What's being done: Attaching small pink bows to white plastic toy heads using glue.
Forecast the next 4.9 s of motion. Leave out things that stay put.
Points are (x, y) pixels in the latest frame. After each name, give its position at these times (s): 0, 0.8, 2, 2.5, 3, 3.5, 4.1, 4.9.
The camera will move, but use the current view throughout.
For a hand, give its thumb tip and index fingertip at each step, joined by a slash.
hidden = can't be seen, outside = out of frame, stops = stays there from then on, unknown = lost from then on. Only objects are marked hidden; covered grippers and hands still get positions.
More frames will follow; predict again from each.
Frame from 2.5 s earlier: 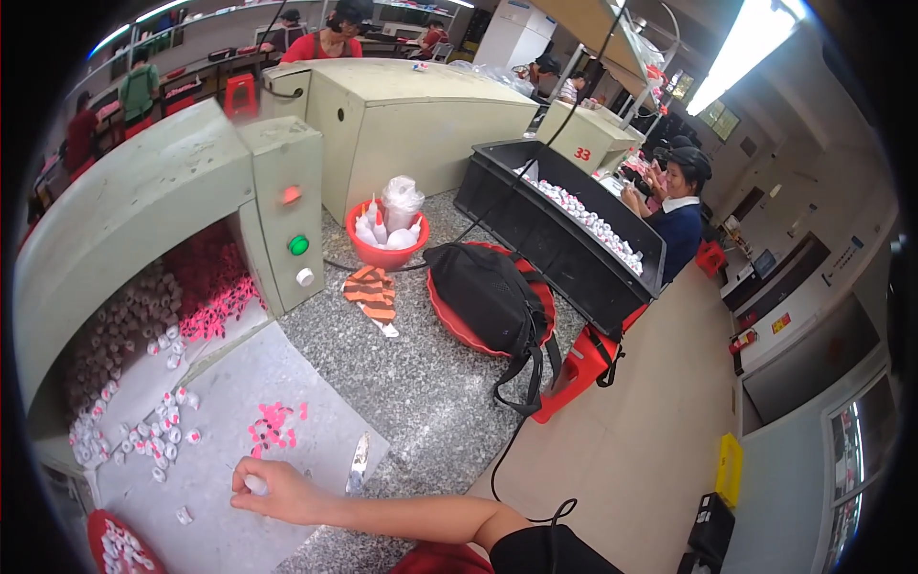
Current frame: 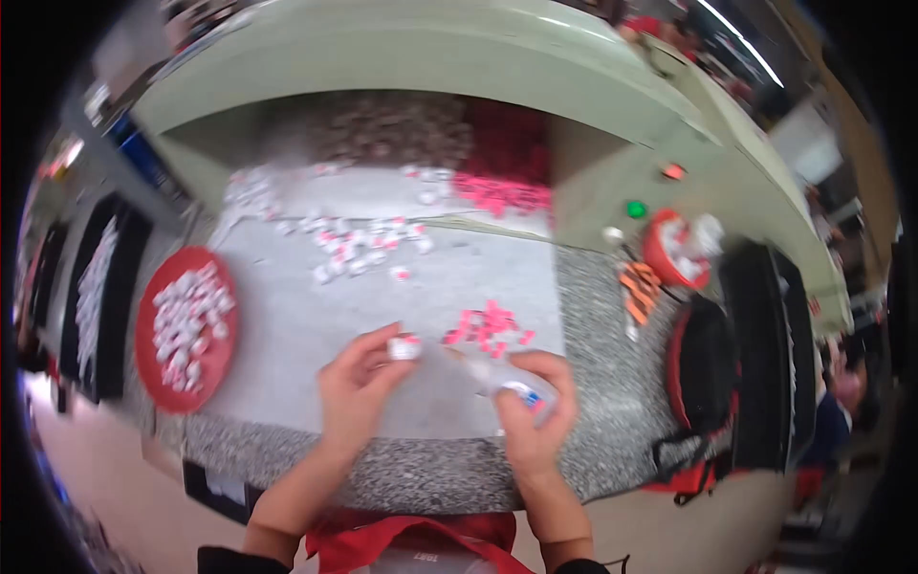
clear glue bottle with blue label: (516, 387) (479, 425) (488, 422) (488, 412) (486, 334) (518, 330) (524, 342) (531, 343)
white plastic toy head: (404, 347) (410, 359) (406, 358) (407, 356) (398, 346) (387, 338) (410, 353) (413, 355)
left hand: (406, 367)/(396, 326) (407, 378)/(401, 337) (403, 378)/(402, 334) (400, 374)/(398, 332) (397, 363)/(395, 326) (383, 354)/(381, 319) (407, 370)/(404, 333) (411, 372)/(409, 336)
right hand: (496, 394)/(510, 362) (460, 418)/(476, 394) (468, 418)/(478, 394) (478, 403)/(485, 380) (475, 338)/(483, 319) (491, 336)/(499, 328) (493, 354)/(492, 330) (499, 340)/(501, 347)

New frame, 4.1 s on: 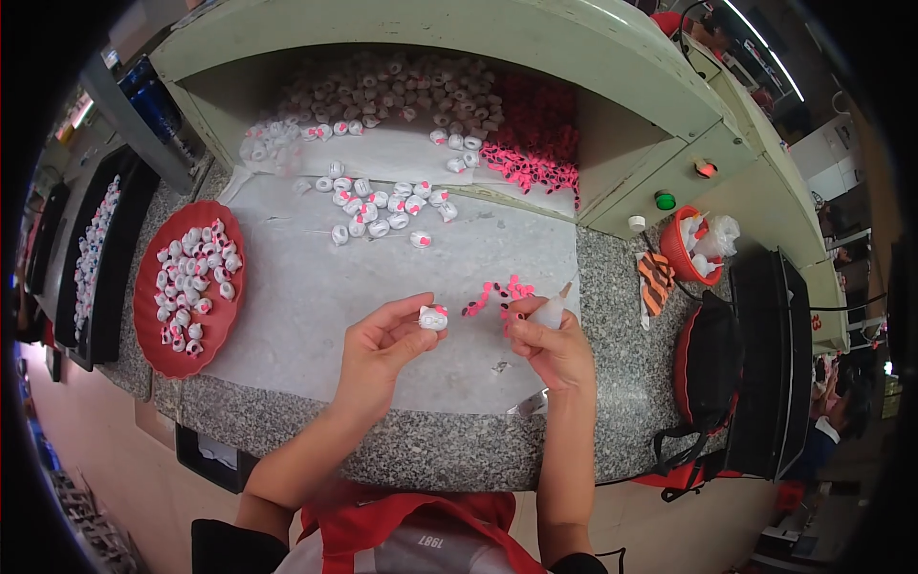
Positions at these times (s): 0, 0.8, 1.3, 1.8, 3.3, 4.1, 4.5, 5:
clear glue bottle with blue label: (548, 316) (555, 317) (551, 325) (513, 353) (521, 355) (509, 349) (483, 347) (545, 360)
white plastic toy head: (433, 317) (436, 319) (438, 321) (452, 339) (459, 352) (447, 345) hidden hidden
white plastic toy head: (340, 234) (340, 234) (340, 234) (340, 234) (340, 234) (340, 234) (340, 234) (442, 320)
small pink bow: hidden (515, 334) (502, 327) (456, 349) hidden hidden hidden hidden
left hand: (430, 335)/(428, 297) (434, 337)/(433, 300) (435, 339)/(433, 301) (445, 353)/(454, 320) (451, 371)/(451, 333) (437, 359)/(440, 334) (293, 260)/(286, 236) (429, 328)/(432, 298)
right hand: (516, 325)/(516, 302) (524, 311)/(524, 318) (512, 328)/(514, 325) (468, 356)/(477, 346) (474, 350)/(477, 336) (457, 352)/(464, 337) (450, 349)/(458, 326) (529, 359)/(543, 328)

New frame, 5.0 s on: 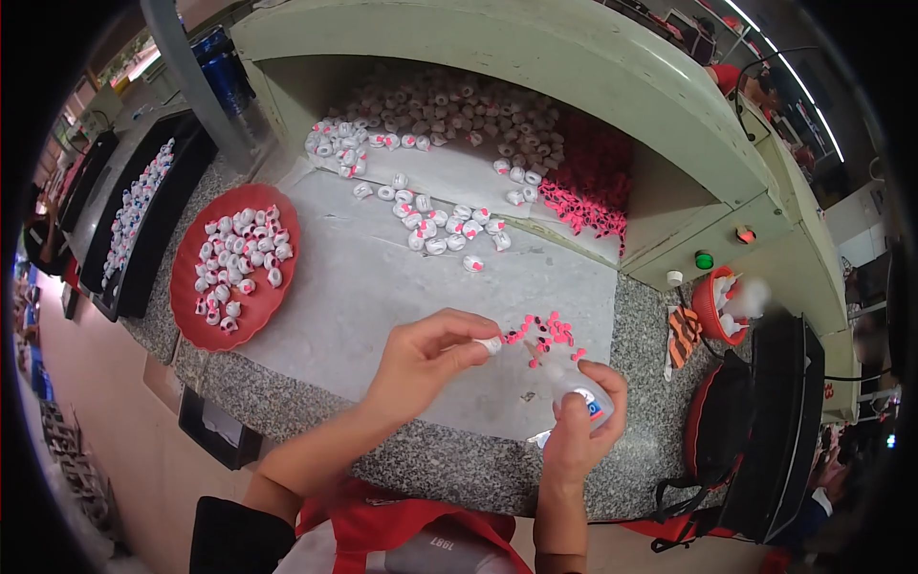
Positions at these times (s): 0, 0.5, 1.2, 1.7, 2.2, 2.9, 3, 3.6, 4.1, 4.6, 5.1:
clear glue bottle with blue label: (579, 397) (551, 425) (550, 430) (553, 427) (557, 428) (482, 321) (496, 328) (519, 333) (550, 400) (558, 387) (510, 377)
white plastic toy head: (489, 344) (488, 348) (485, 347) (487, 348) (487, 347) (415, 301) (427, 303) (436, 317) (491, 353) (502, 357) (464, 345)
small pink bow: hidden hidden hidden hidden hidden hidden hidden hidden (495, 377) (515, 360) (477, 350)
left hand: (478, 351)/(486, 323) (482, 365)/(477, 325) (480, 365)/(476, 323) (481, 365)/(474, 309) (480, 364)/(474, 311) (422, 320)/(420, 282) (432, 320)/(431, 281) (437, 330)/(438, 292) (486, 368)/(493, 334) (485, 365)/(493, 335) (461, 349)/(467, 322)
right hand: (566, 394)/(582, 368) (534, 419)/(552, 397) (530, 421)/(547, 402) (536, 417)/(552, 398) (539, 417)/(553, 398) (498, 334)/(501, 322) (506, 335)/(510, 324) (517, 341)/(524, 336) (504, 385)/(514, 375) (507, 367)/(520, 355) (491, 366)/(499, 358)

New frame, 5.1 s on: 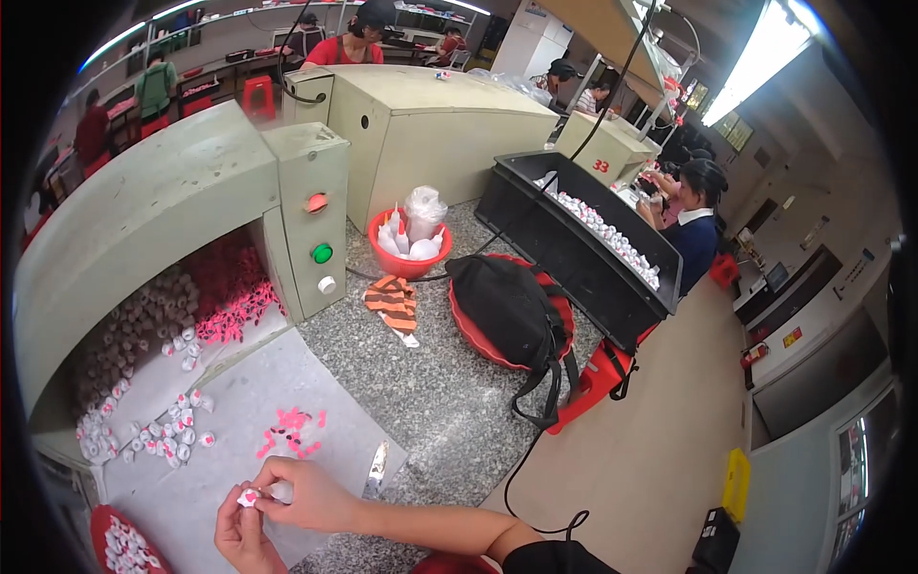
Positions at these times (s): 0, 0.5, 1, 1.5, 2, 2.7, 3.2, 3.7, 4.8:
clear glue bottle with blue label: (281, 492) (293, 483) (285, 486) (278, 473) (306, 505) (302, 517) (305, 508) (305, 509) (289, 484)
white plastic toy head: (187, 449) (187, 449) (187, 449) (188, 448) (274, 480) (272, 486) (268, 485) (266, 487) (270, 478)
small pink bow: hidden hidden hidden hidden (246, 458) (246, 458) (246, 458) (246, 458) (258, 494)
left hand: (246, 505)/(234, 483) (263, 507)/(249, 491) (239, 518)/(228, 505) (185, 465)/(168, 451) (254, 506)/(227, 482) (253, 509)/(228, 491) (251, 508)/(228, 487) (251, 510)/(227, 487) (256, 500)/(235, 476)
right hand: (261, 500)/(262, 488) (269, 502)/(263, 488) (265, 499)/(268, 489) (277, 487)/(265, 455) (297, 511)/(294, 480) (290, 522)/(285, 497) (293, 513)/(288, 490) (294, 513)/(287, 490) (262, 496)/(256, 487)

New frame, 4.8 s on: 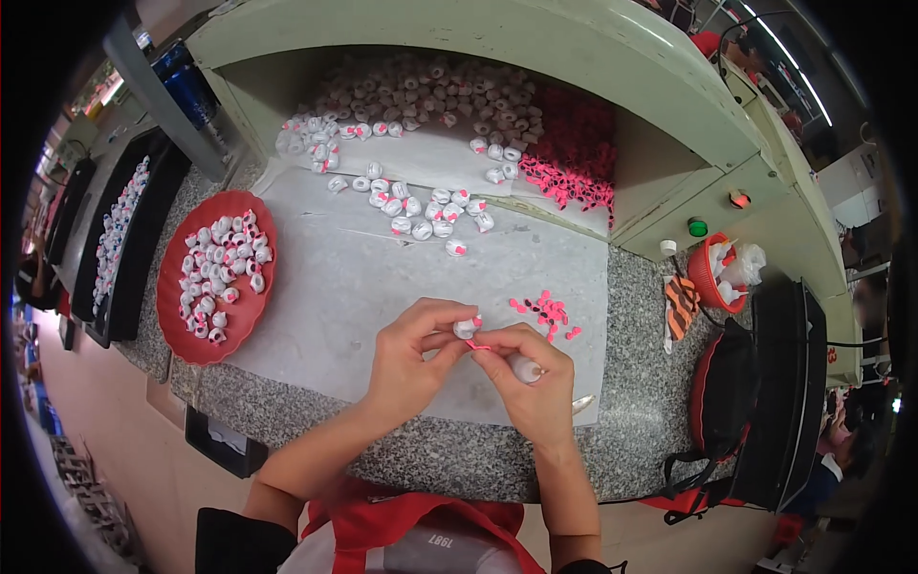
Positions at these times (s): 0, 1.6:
clear glue bottle with blue label: (526, 369) (545, 366)
white plastic toy head: (466, 329) (485, 352)
left hand: (462, 344)/(472, 311) (473, 370)/(475, 339)

